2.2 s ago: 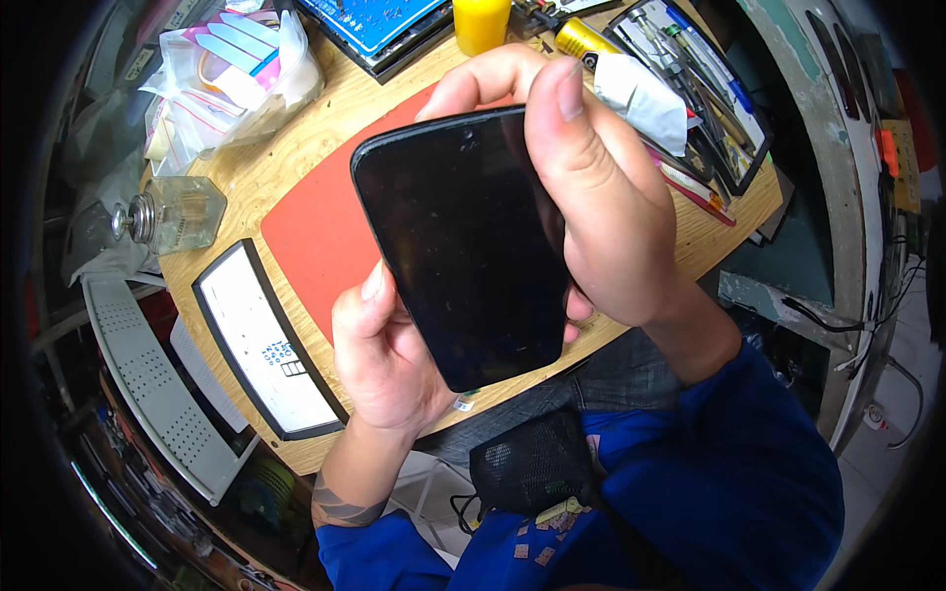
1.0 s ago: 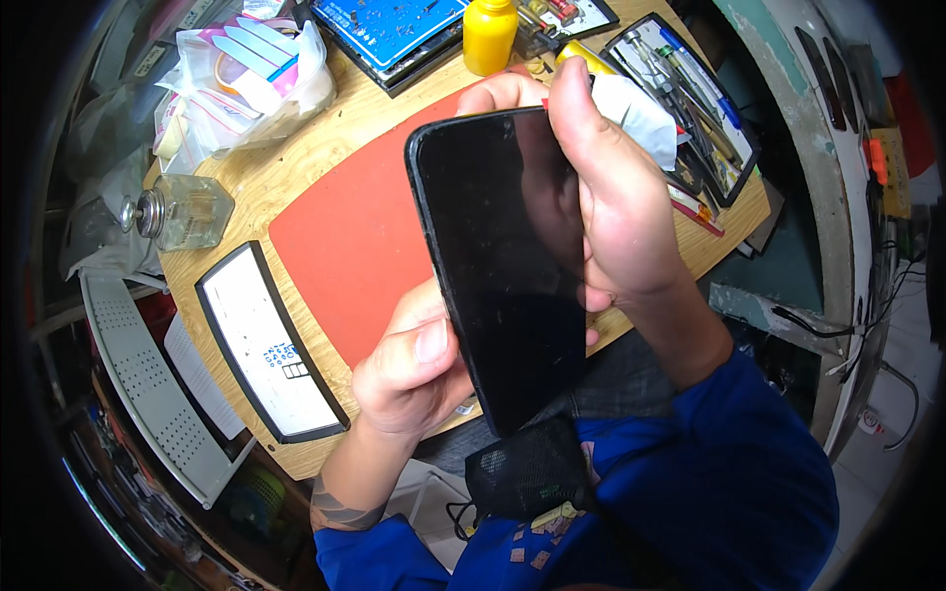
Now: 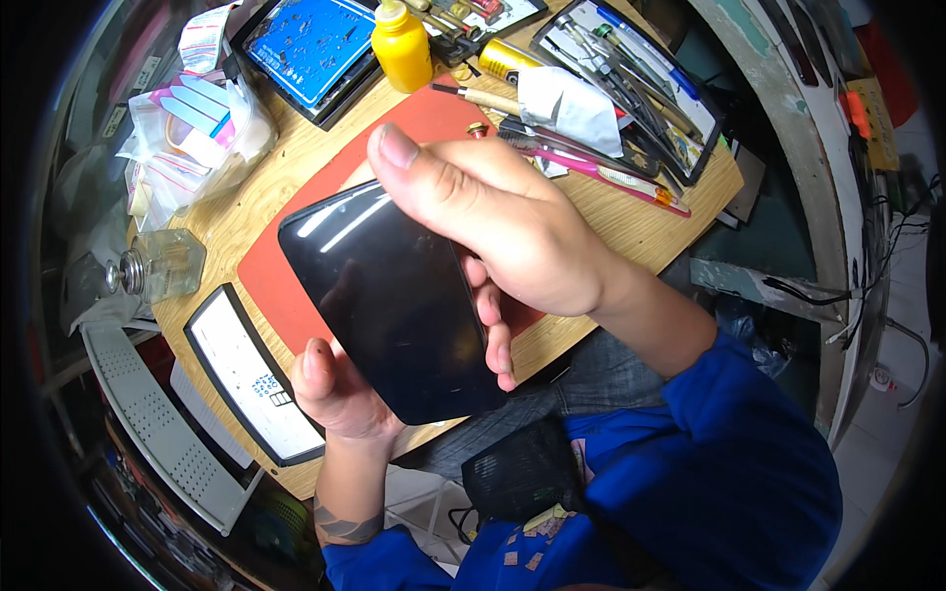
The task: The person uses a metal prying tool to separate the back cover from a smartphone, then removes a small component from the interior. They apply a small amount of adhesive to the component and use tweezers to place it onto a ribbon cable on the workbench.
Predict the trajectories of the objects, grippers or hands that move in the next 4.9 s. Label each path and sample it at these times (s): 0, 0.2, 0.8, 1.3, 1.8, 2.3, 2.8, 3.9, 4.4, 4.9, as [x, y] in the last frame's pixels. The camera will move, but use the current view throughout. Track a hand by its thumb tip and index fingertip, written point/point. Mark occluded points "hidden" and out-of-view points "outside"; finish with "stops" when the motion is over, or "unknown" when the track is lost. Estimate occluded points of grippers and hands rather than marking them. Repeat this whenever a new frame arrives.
black and blue smartphone: [399, 303] [395, 312] [390, 305] [391, 302] [390, 302] [391, 301] [387, 305] [418, 301] [480, 305] [472, 302]
left hand: [269, 347]/[434, 233] [322, 391]/[470, 270] [428, 420]/[489, 263] [456, 407]/[496, 293] [452, 406]/[495, 301] [459, 405]/[497, 298] [476, 401]/[496, 281] [438, 372]/[492, 259] [416, 300]/[522, 257] [391, 286]/[480, 257]
right hand: [387, 125]/[420, 260] [372, 148]/[418, 277] [387, 140]/[439, 268] [376, 142]/[439, 264] [372, 138]/[431, 272] [376, 141]/[436, 269] [374, 144]/[435, 274] [406, 182]/[387, 230] [504, 176]/[467, 203] [474, 189]/[446, 213]

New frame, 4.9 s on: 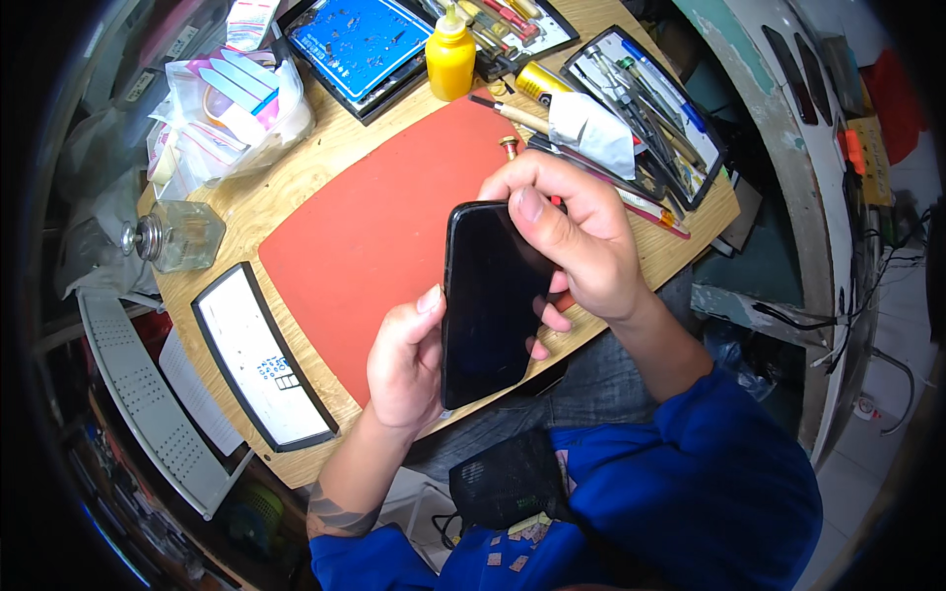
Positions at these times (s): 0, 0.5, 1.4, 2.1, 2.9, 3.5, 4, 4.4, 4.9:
black and blue smartphone: [492, 298] [455, 292] [430, 281] [428, 279] [427, 286] [430, 277] [454, 277] [472, 275] [476, 282]
left hand: [415, 278]/[494, 261] [360, 275]/[490, 225] [329, 267]/[450, 205] [320, 256]/[457, 202] [320, 265]/[469, 211] [326, 257]/[454, 203] [350, 252]/[471, 209] [414, 293]/[477, 209] [436, 320]/[470, 203]
right hand: [513, 194]/[479, 214] [581, 134]/[486, 180] [573, 161]/[485, 217] [561, 166]/[489, 216] [555, 177]/[485, 225] [548, 171]/[498, 231] [543, 177]/[478, 178] [536, 185]/[496, 197] [534, 192]/[489, 194]

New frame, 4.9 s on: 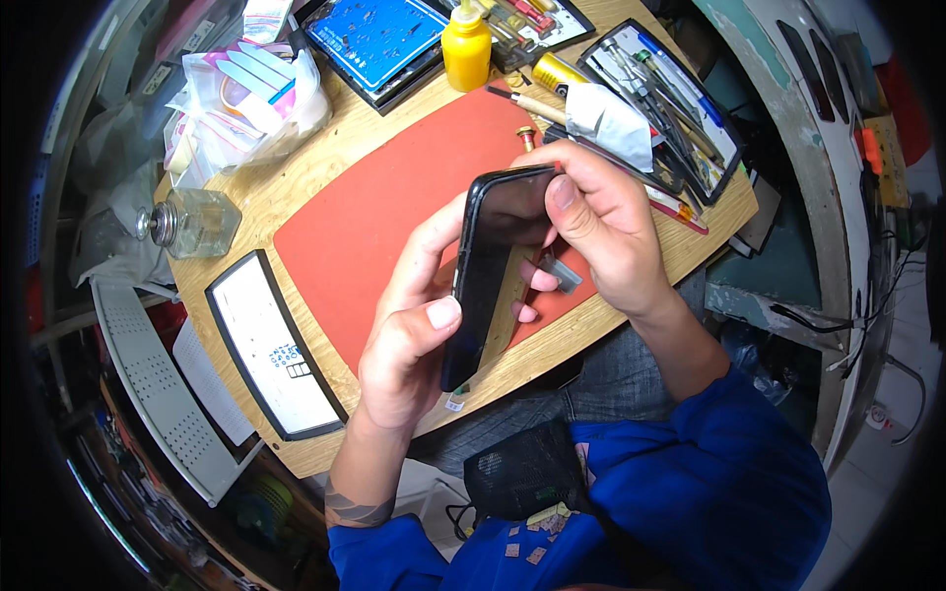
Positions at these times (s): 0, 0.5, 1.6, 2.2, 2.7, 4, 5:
black and blue smartphone: [491, 270] [492, 268] [485, 246] [454, 333] [371, 360] [236, 417] [347, 362]
crumpled white cloth: [609, 123] [609, 123] [609, 123] [609, 123] [609, 123] [609, 123] [660, 157]
left hand: [449, 305]/[487, 192] [438, 299]/[487, 189] [472, 308]/[462, 220] [421, 362]/[407, 327] [329, 394]/[287, 380] [192, 482]/[180, 457] [297, 392]/[279, 376]
right hand: [550, 179]/[506, 183] [552, 174]/[509, 189] [558, 168]/[513, 157] [567, 268]/[554, 254] [620, 196]/[625, 181] [699, 177]/[705, 168] [695, 164]/[692, 136]

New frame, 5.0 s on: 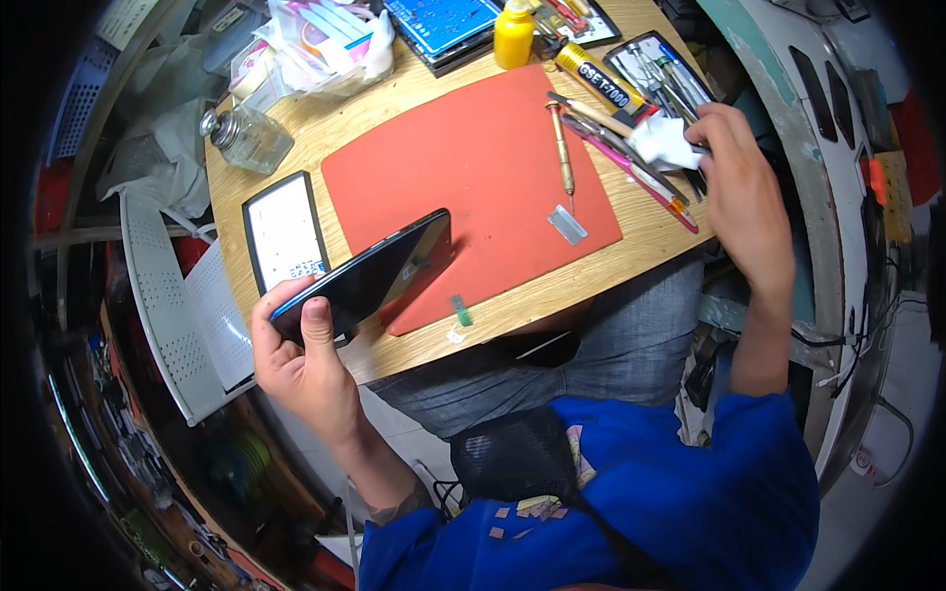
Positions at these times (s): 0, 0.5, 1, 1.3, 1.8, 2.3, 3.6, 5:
black and blue smartphone: [367, 278] [379, 283] [386, 292] [415, 340] [409, 337] [399, 330] [384, 257] [381, 260]
metal prying tool with dark handle: hidden [743, 108] [726, 87] [698, 151] [630, 266] [632, 263] [636, 234] [611, 240]
crumpled white cloth: [665, 142] [707, 135] [674, 136] stops
left hand: [314, 295]/[299, 281] [332, 303]/[310, 292] [359, 329]/[323, 306] [416, 423]/[395, 383] [417, 415]/[350, 362] [406, 407]/[297, 296] [302, 247]/[306, 251] [307, 250]/[310, 268]
right hand: [697, 156]/[696, 131] [752, 125]/[741, 96] [706, 117]/[705, 86] [610, 235]/[589, 214] [524, 327]/[492, 306] [525, 321]/[495, 299] [511, 256]/[473, 209] [472, 265]/[440, 203]

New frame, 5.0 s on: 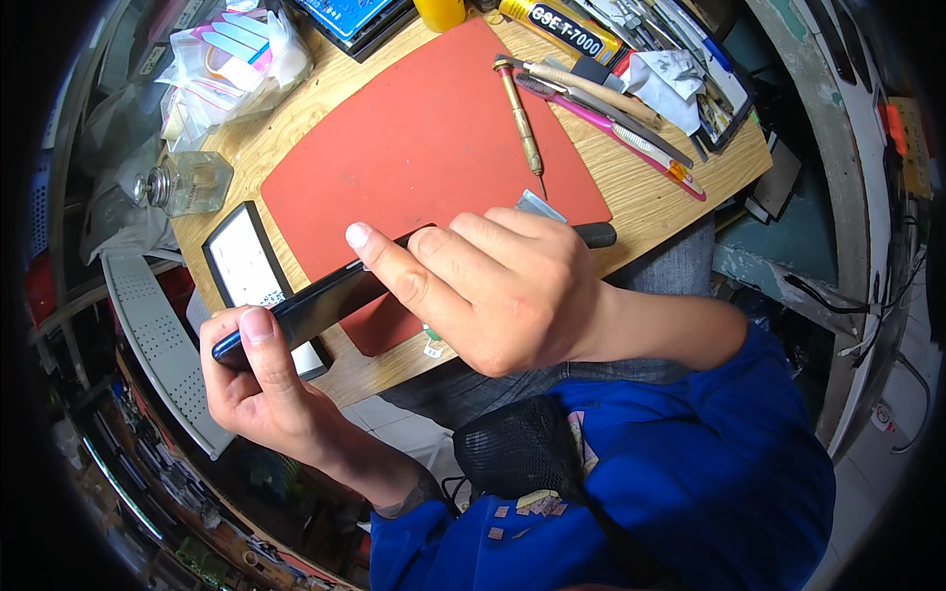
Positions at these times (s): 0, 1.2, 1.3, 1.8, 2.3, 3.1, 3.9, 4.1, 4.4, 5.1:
black and blue smartphone: [328, 295] [325, 300] [323, 298] [330, 299] [342, 291] [371, 279] [389, 271] [390, 266] [390, 254] [358, 254]
metal prying tool with dark handle: [591, 235] [611, 219] [602, 232] [571, 267] [596, 239] [675, 269] [438, 252] [443, 249] [433, 235] [780, 210]
left hand: [246, 309]/[259, 320] [263, 309]/[268, 317] [263, 304]/[267, 317] [274, 287]/[277, 312] [308, 291]/[296, 294] [391, 277]/[363, 253] [427, 260]/[388, 243] [429, 257]/[389, 242] [430, 247]/[384, 235] [380, 246]/[350, 237]
right hand: [425, 287]/[367, 228] [438, 288]/[380, 239] [427, 291]/[374, 236] [368, 308]/[337, 235] [390, 294]/[341, 236] [458, 267]/[399, 212] [534, 232]/[424, 206] [543, 236]/[438, 198] [521, 248]/[428, 169] [457, 236]/[406, 156]

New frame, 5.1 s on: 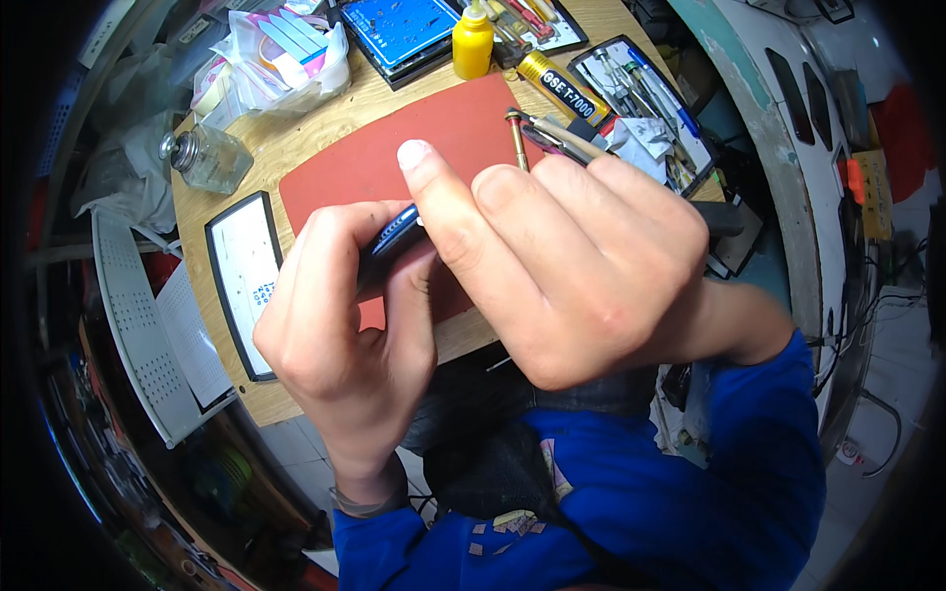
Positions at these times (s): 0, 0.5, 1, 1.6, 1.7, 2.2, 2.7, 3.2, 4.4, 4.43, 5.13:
black and blue smartphone: [393, 239] [424, 226] [447, 252] [349, 284] [348, 291] [372, 278] [358, 288] [355, 289] [343, 283] [343, 283] [337, 269]
metal prying tool with dark handle: [715, 219] [751, 193] [771, 122] [555, 212] [523, 226] [412, 280] [583, 284] [446, 287] [620, 267] [621, 266] [614, 254]
left hand: [409, 238]/[394, 221] [434, 234]/[427, 207] [484, 256]/[452, 233] [381, 270]/[343, 246] [360, 273]/[325, 247] [339, 267]/[300, 217] [311, 279]/[276, 214] [286, 277]/[252, 216] [251, 262]/[230, 208] [249, 260]/[230, 206] [246, 237]/[234, 190]
right hand: [483, 232]/[461, 163] [517, 232]/[478, 153] [525, 242]/[497, 204] [451, 294]/[398, 221] [454, 290]/[392, 223] [458, 293]/[424, 219] [446, 290]/[401, 221] [496, 292]/[454, 231] [506, 291]/[458, 247] [505, 290]/[457, 245] [493, 275]/[450, 233]

